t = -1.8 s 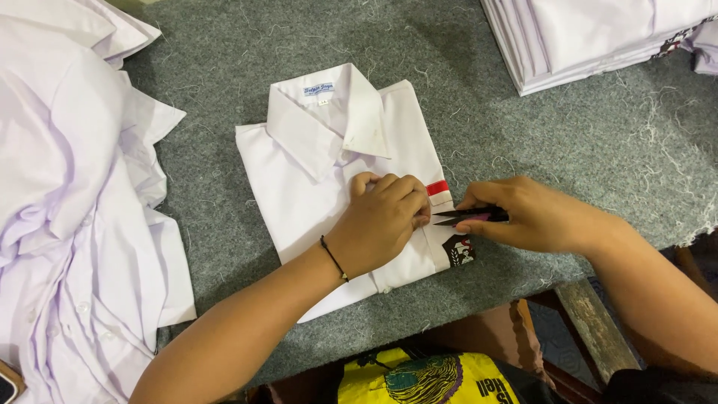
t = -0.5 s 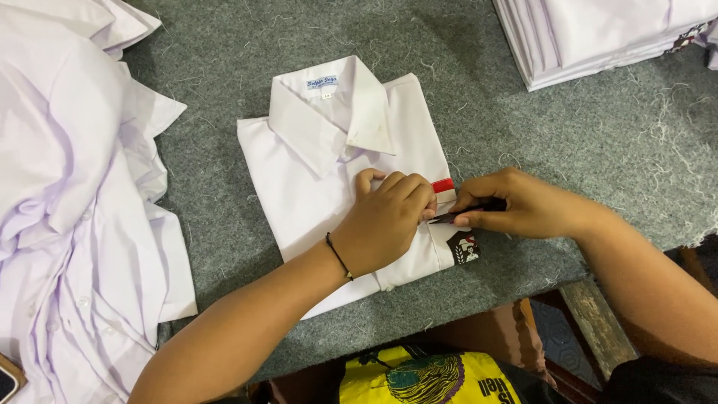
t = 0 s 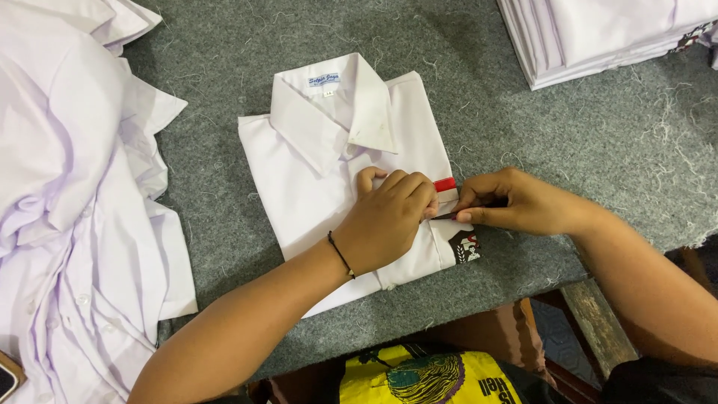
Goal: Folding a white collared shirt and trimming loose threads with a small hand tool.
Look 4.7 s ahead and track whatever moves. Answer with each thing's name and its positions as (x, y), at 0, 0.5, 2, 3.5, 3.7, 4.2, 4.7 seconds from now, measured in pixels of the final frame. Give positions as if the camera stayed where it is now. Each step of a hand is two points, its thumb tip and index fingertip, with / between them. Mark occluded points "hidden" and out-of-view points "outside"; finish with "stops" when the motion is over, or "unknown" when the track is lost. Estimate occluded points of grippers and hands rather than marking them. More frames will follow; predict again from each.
black and pink thread snips: (469, 209) (480, 199) (479, 208) (470, 206) (481, 192) (494, 182) (520, 140)
left hand: (415, 202)/(424, 213) (424, 204)/(427, 211) (409, 206)/(427, 213) (414, 204)/(427, 211) (419, 195)/(423, 202) (410, 202)/(416, 198) (427, 244)/(411, 165)
right hand: (461, 222)/(461, 225) (484, 205)/(471, 200) (470, 225)/(466, 219) (468, 217)/(466, 218) (487, 195)/(474, 195) (493, 181)/(479, 185) (488, 136)/(504, 118)

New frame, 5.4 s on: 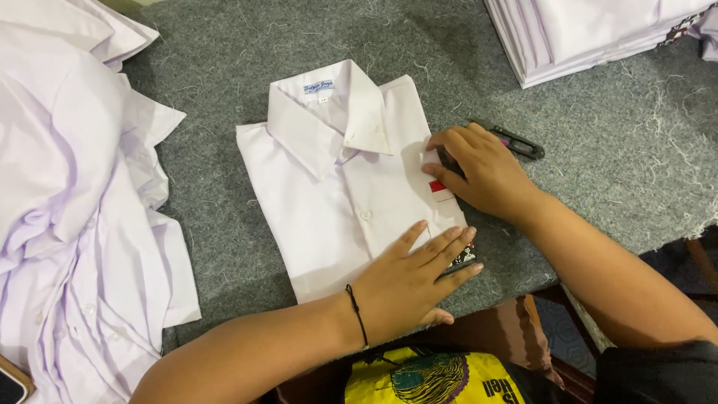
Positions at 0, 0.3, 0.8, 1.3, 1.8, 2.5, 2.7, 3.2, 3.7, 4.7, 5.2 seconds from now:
left hand: (449, 322)/(479, 263) (452, 313)/(481, 266) (453, 315)/(480, 265) (454, 317)/(480, 263) (457, 323)/(482, 267) (391, 296)/(392, 243) (382, 339)/(381, 273) (360, 319)/(353, 265) (345, 221)/(318, 157) (335, 320)/(307, 252) (268, 252)/(255, 219)
right hand: (425, 169)/(431, 149) (438, 173)/(432, 152) (447, 204)/(441, 149) (420, 238)/(393, 189) (464, 170)/(475, 120) (424, 266)/(407, 205) (438, 242)/(424, 186) (388, 308)/(368, 250) (349, 198)/(354, 126) (448, 256)/(441, 234) (432, 174)/(433, 144)

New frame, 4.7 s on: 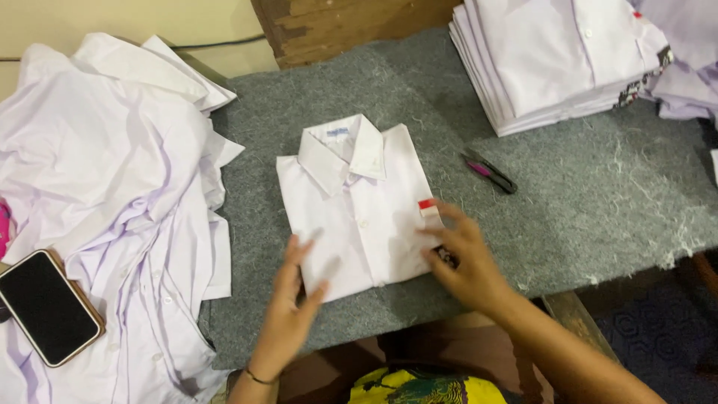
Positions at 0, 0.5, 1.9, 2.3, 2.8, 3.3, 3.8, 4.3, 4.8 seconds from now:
folded white collared shirt: (358, 210) (358, 215) (519, 73) outside (572, 2) outside (570, 12) stops
left hand: (328, 282)/(315, 235) (288, 236)/(283, 219) (449, 82)/(435, 51) outside (509, 5)/outside outside (506, 15)/outside outside outside
right hand: (424, 254)/(417, 234) (417, 194)/(422, 175) (629, 19)/(647, 41) outside outside outside outside outside outside

